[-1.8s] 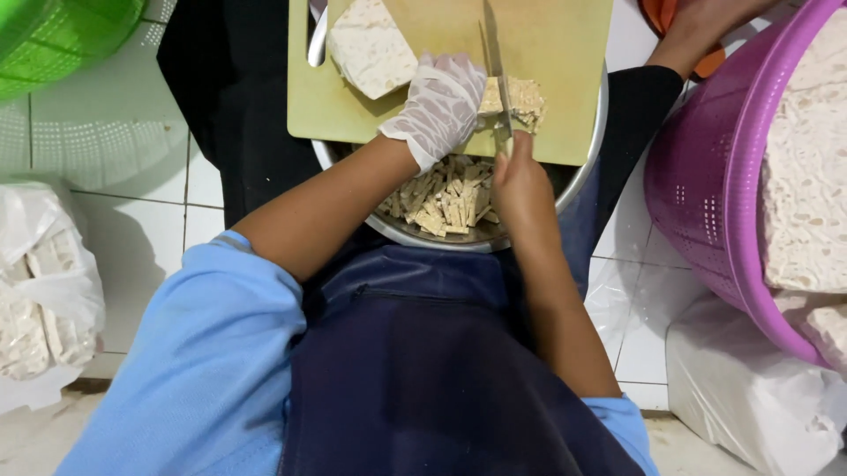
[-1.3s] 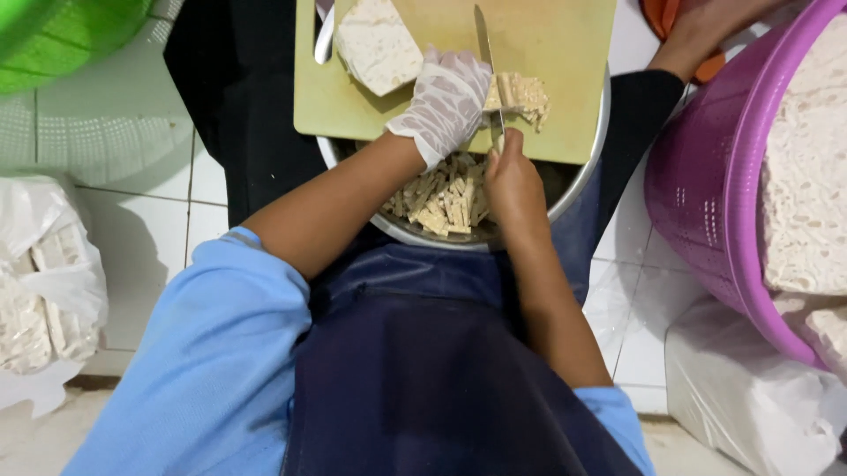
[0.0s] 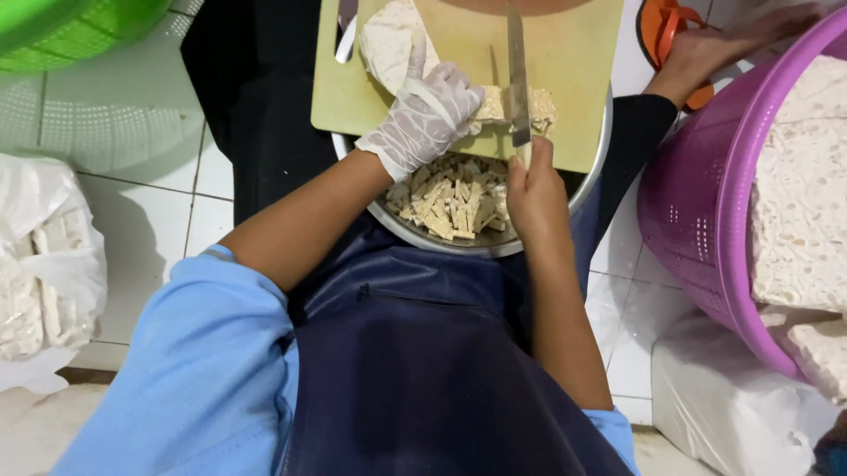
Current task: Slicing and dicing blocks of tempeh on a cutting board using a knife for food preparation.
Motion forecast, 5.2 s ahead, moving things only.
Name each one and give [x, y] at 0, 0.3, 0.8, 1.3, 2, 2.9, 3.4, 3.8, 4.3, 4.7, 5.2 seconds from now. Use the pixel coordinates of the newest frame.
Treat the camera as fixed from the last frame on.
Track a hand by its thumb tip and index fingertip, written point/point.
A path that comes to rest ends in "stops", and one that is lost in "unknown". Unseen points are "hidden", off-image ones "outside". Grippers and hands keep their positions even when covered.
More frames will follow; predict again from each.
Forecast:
kitchen knife with pale handle: [519, 90] [491, 99] [488, 101] [489, 100] [476, 95] [580, 123] [547, 194] [539, 123] [512, 94] [501, 85] [520, 124]
white tempeh block: [393, 44] [393, 44] [393, 44] [393, 44] [393, 44] [393, 44] [408, 72] [485, 84] [482, 93] [482, 91] [480, 124]
stack of tempeh slices: [508, 107] [510, 106] [508, 109] [511, 107] [511, 109] [515, 110] [463, 189] hidden hidden hidden hidden
left hand: [469, 122]/[462, 99] [472, 124]/[458, 101] [464, 139]/[456, 106] [466, 119]/[456, 105] [460, 118]/[455, 99] [496, 148]/[510, 63] [406, 130]/[387, 91] [493, 127]/[493, 35] [485, 136]/[479, 56] [486, 136]/[479, 59] [483, 170]/[478, 95]
right hand: [518, 163]/[527, 144] [492, 164]/[499, 151] [492, 163]/[501, 147] [495, 164]/[499, 149] [479, 162]/[489, 146] [585, 186]/[590, 172] [585, 244]/[581, 219] [545, 191]/[551, 172] [527, 167]/[530, 149] [509, 149]/[513, 135] [527, 193]/[535, 172]

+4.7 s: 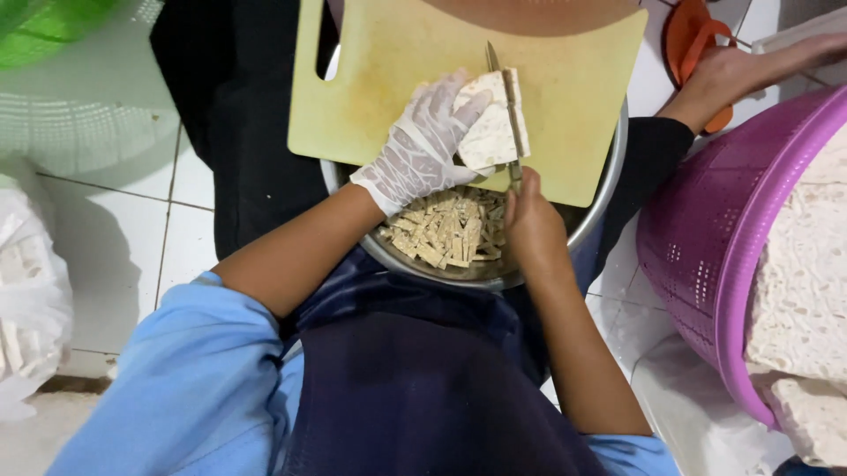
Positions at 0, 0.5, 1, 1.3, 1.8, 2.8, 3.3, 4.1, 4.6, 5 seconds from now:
kitchen knife with pale handle: [507, 124] [524, 169] [509, 167] [496, 153] [499, 157] [495, 150] [485, 146] [474, 144] [613, 175] [611, 202]
white tempeh block: [486, 119] [481, 159] [480, 154] [476, 152] [472, 151] [464, 145] [461, 146] [459, 140] [440, 88] [440, 88]
left hand: [486, 173]/[486, 92] [480, 210]/[482, 132] [473, 202]/[479, 134] [482, 199]/[481, 127] [474, 192]/[470, 136] [465, 190]/[455, 128] [466, 192]/[458, 125] [459, 185]/[465, 125] [473, 125]/[565, 121] [476, 155]/[501, 114]
right hand: [510, 194]/[516, 178] [525, 245]/[535, 220] [515, 246]/[528, 228] [497, 225]/[509, 210] [502, 236]/[511, 218] [502, 229]/[512, 207] [489, 214]/[495, 197] [473, 217]/[484, 203] [578, 238]/[587, 223] [580, 259]/[590, 238]

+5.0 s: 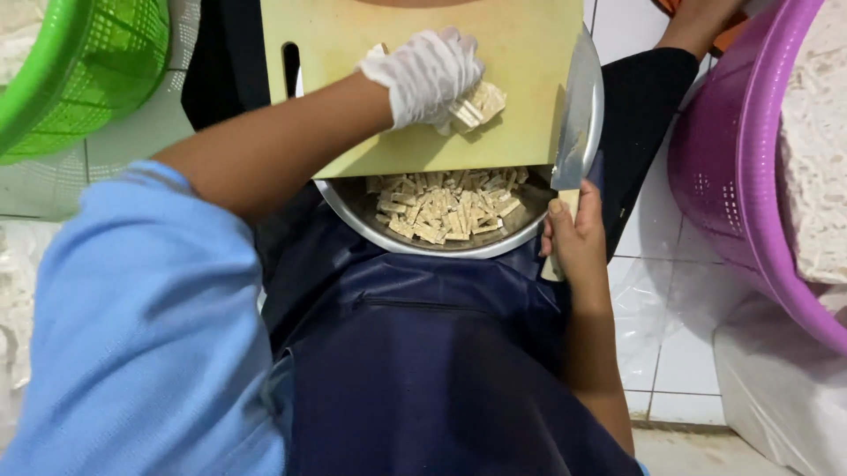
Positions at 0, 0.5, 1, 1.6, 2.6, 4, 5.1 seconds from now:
kitchen knife with pale handle: [574, 135] [551, 133] [548, 131] [517, 117] [525, 118] [495, 73] [467, 73]
stack of tempeh slices: [474, 100] [477, 101] [485, 107] [477, 97] [480, 80] [472, 78] [471, 82]
left hand: [437, 126]/[454, 83] [463, 149]/[475, 79] [481, 134]/[474, 88] [488, 134]/[472, 74] [479, 135]/[472, 28] [463, 90]/[449, 51] [429, 81]/[424, 80]
right hand: [555, 200]/[567, 178] [539, 199]/[550, 174] [535, 201]/[548, 171] [516, 190]/[516, 163] [526, 188]/[536, 160] [500, 148]/[509, 131] [476, 146]/[483, 133]

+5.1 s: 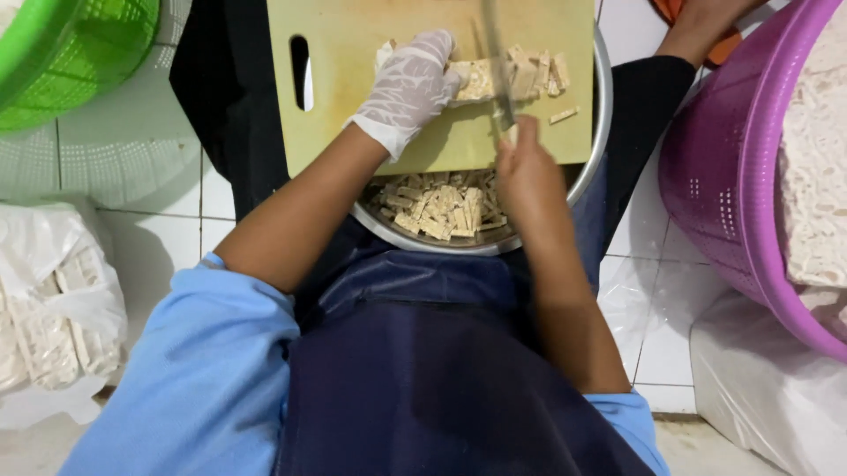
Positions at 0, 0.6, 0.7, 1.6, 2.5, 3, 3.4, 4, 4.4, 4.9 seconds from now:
kitchen knife with pale handle: [499, 69] [488, 71] [480, 79] [466, 70] [453, 80] [549, 152] [550, 132] [523, 111] [524, 115] [498, 120]
white tempeh block: [385, 56] [385, 56] [385, 56] [385, 56] [385, 56] [385, 56] [385, 56] [441, 87] [485, 90] [476, 90]
stack of tempeh slices: [500, 78] [507, 75] [506, 76] [506, 70] [501, 75] [507, 79] [512, 119] [467, 202] hidden hidden
left hand: [454, 74]/[449, 73] [469, 73]/[447, 66] [467, 75]/[444, 60] [458, 62]/[444, 53] [452, 63]/[437, 69] [480, 59]/[460, 19] [535, 138]/[512, 122] [451, 121]/[437, 34] [481, 131]/[484, 68] [461, 111]/[455, 70]
right hand: [504, 143]/[509, 130] [492, 144]/[503, 123] [484, 150]/[494, 136] [472, 143]/[484, 126] [457, 150]/[465, 137] [578, 225]/[576, 207] [582, 186]/[584, 156] [544, 178]/[549, 152] [540, 179]/[546, 157] [512, 190]/[521, 162]

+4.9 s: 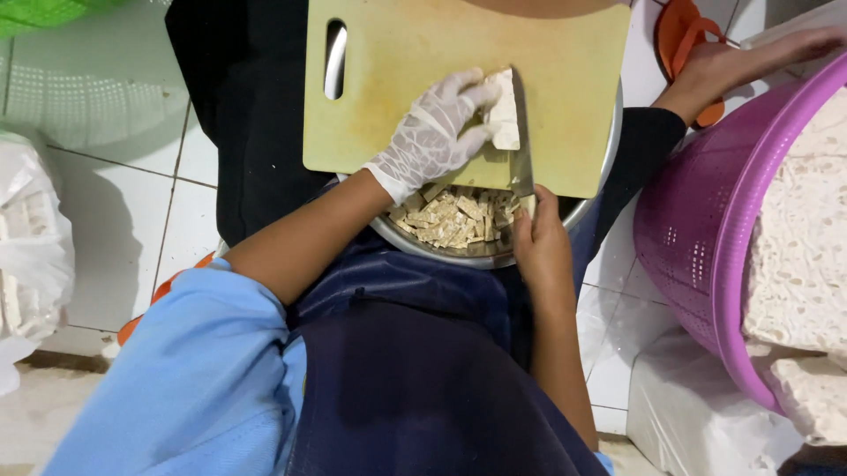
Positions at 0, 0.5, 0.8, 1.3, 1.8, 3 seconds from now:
kitchen knife with pale handle: [521, 143] [521, 124] [512, 116] [511, 141] [533, 159] [528, 148]
white tempeh block: [502, 108] [485, 95] [478, 83] [481, 103] [484, 129] [490, 126]
left hand: [493, 129]/[494, 87] [496, 110]/[489, 73] [498, 108]/[496, 69] [487, 109]/[485, 82] [492, 133]/[490, 110] [499, 124]/[491, 106]
right hand: [523, 214]/[534, 188] [522, 200]/[535, 182] [509, 185]/[519, 178] [509, 209]/[522, 193] [525, 226]/[539, 205] [521, 213]/[536, 189]

